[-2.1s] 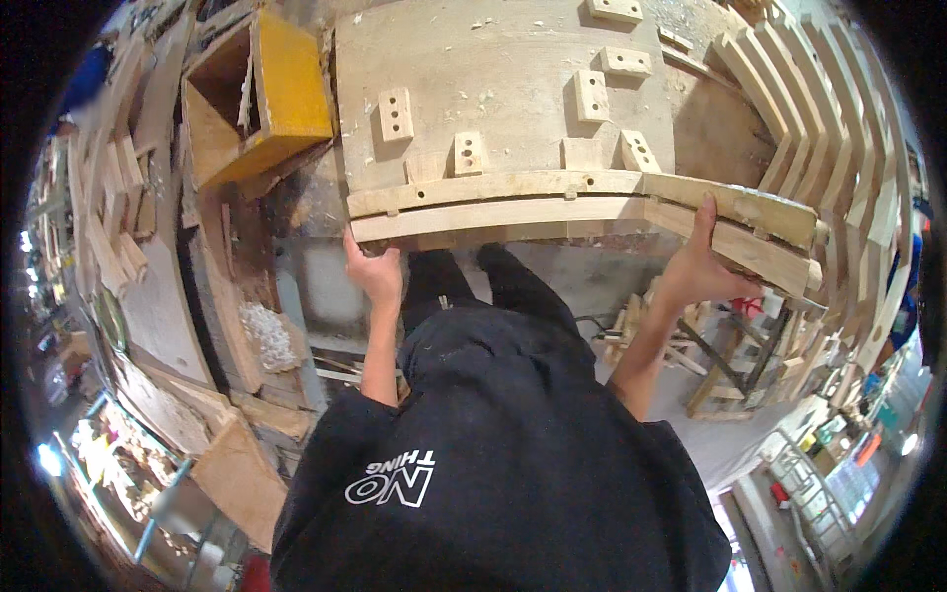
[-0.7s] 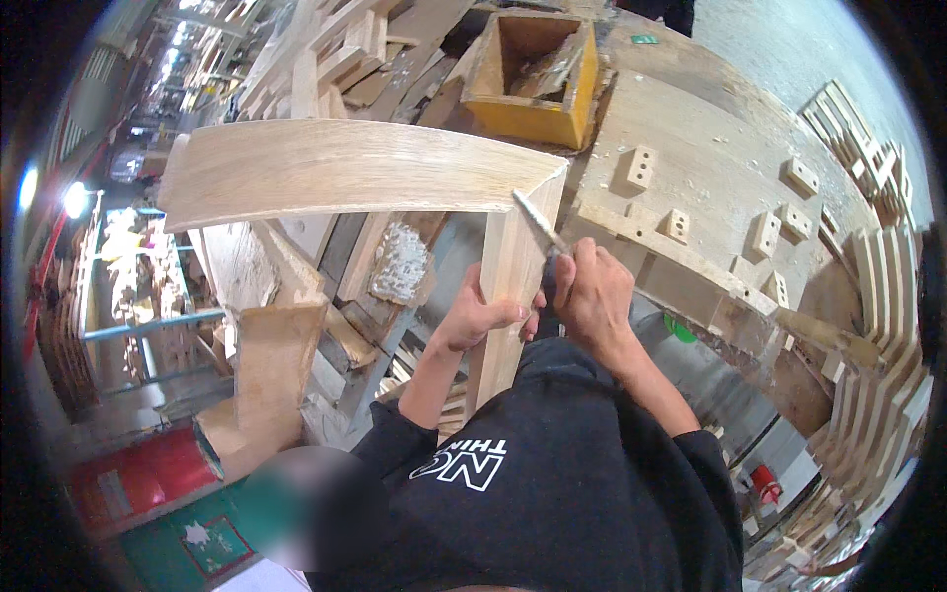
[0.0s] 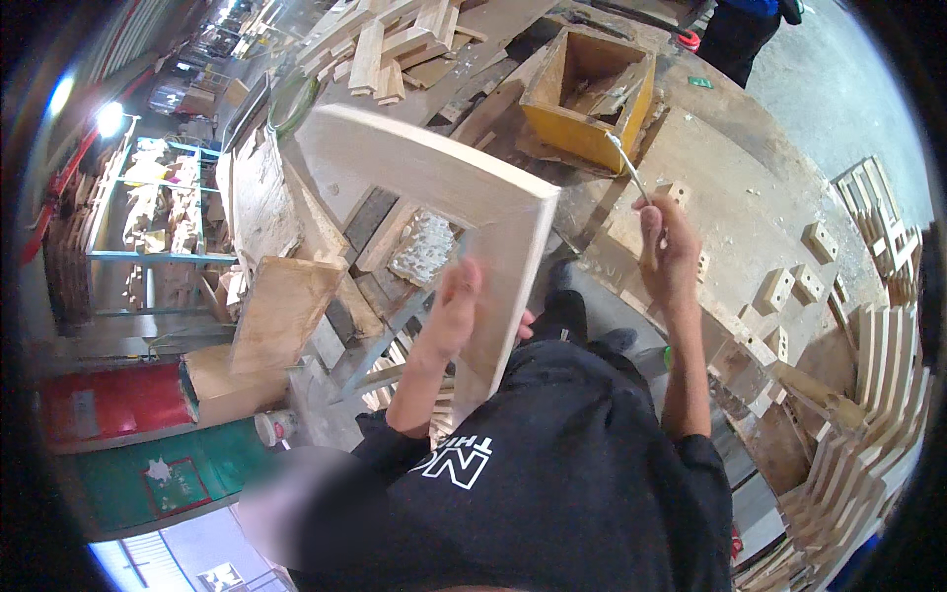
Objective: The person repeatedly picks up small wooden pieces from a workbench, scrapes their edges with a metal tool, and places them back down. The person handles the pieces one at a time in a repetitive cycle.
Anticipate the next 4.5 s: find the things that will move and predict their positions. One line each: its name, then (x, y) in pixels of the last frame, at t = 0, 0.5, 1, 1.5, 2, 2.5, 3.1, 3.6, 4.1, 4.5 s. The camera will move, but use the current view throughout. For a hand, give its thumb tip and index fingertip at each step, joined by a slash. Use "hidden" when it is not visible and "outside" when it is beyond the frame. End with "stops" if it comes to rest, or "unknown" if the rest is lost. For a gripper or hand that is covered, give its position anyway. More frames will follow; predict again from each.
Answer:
L-shaped wooden piece: (496, 204) (465, 240) (466, 236) (430, 228) (395, 257) (468, 277) (503, 309) (558, 314) (670, 546) hidden
metal scraper knife: (633, 175) (561, 231) (557, 214) (449, 174) (317, 169) (438, 205) (468, 203) (485, 130) (764, 491) hidden
left hand: (455, 257)/(512, 273) (442, 277)/(461, 337) (460, 278)/(467, 343) (419, 275)/(437, 330) (391, 304)/(428, 319) (469, 287)/(511, 311) (501, 314)/(536, 353) (496, 344)/(530, 331) (598, 446)/(693, 445) (835, 430)/(854, 413)
right hand: (642, 206)/(637, 203) (638, 199)/(589, 164) (628, 177)/(560, 141) (513, 129)/(427, 111) (344, 155)/(324, 158) (435, 205)/(454, 200) (461, 202)/(486, 195) (514, 162)/(537, 175) (638, 589)/(756, 547) unknown

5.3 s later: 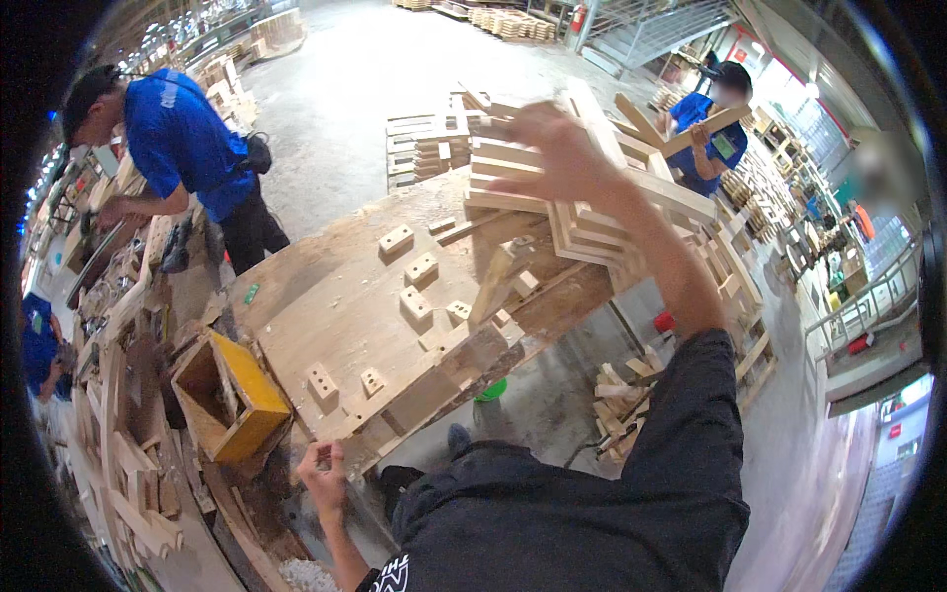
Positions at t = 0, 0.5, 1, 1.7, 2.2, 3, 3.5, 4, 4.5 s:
L-shaped wooden piece: hidden hidden (95, 493) hidden (260, 339) (472, 334) (474, 334) (437, 351) (475, 345)
metal scraper knife: (284, 435) (143, 508) hidden hidden (109, 182) (562, 300) (575, 305) (575, 317) (596, 273)
left hand: (335, 443)/(333, 446) (285, 540)/(302, 556) outside (217, 573)/(217, 582) (264, 464)/(226, 454) (438, 389)/(408, 350) (440, 388)/(413, 355) (436, 391)/(414, 359) (443, 392)/(421, 354)
right hand: (499, 196)/(503, 143) (165, 515)/(129, 477) (117, 539)/(97, 502) unknown

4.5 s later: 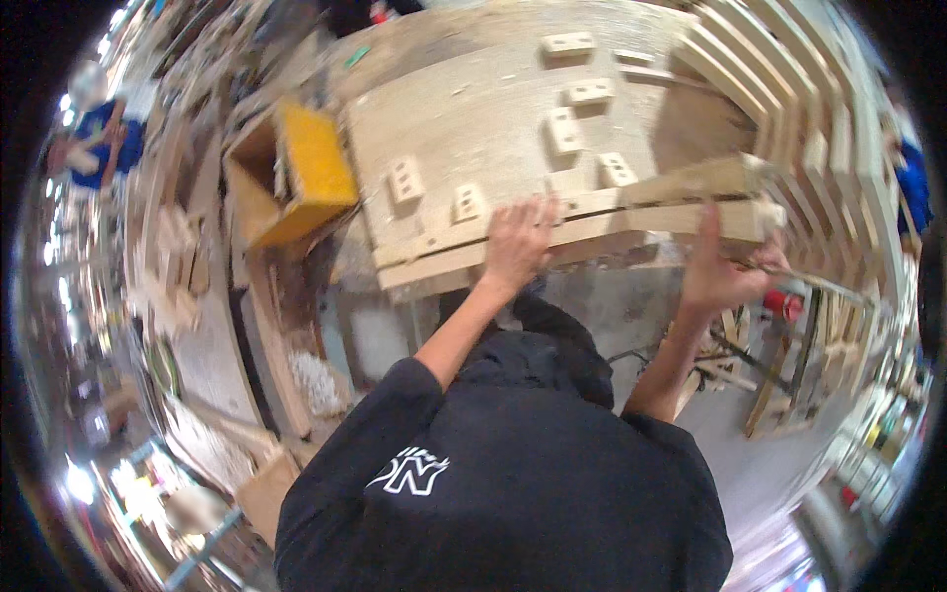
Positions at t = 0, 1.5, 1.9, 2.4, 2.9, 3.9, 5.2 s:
L-shaped wooden piece: (614, 229) (262, 324) (241, 395) (265, 448) (255, 444) (264, 439) (246, 460)
metal scraper knife: (806, 278) (330, 325) (286, 357) (311, 367) (344, 339) (327, 332) (258, 468)
left hand: (545, 249)/(542, 196) (349, 384)/(349, 355) (317, 425)/(313, 403) (323, 463)/(317, 449) (310, 462)/(307, 438) (301, 467)/(324, 439) (273, 503)/(298, 454)
right hand: (706, 201)/(762, 235) (361, 336)/(378, 335) (303, 362)/(320, 354) (312, 366)/(335, 367) (345, 334)/(373, 342) (341, 329)/(357, 345) (282, 469)/(300, 487)

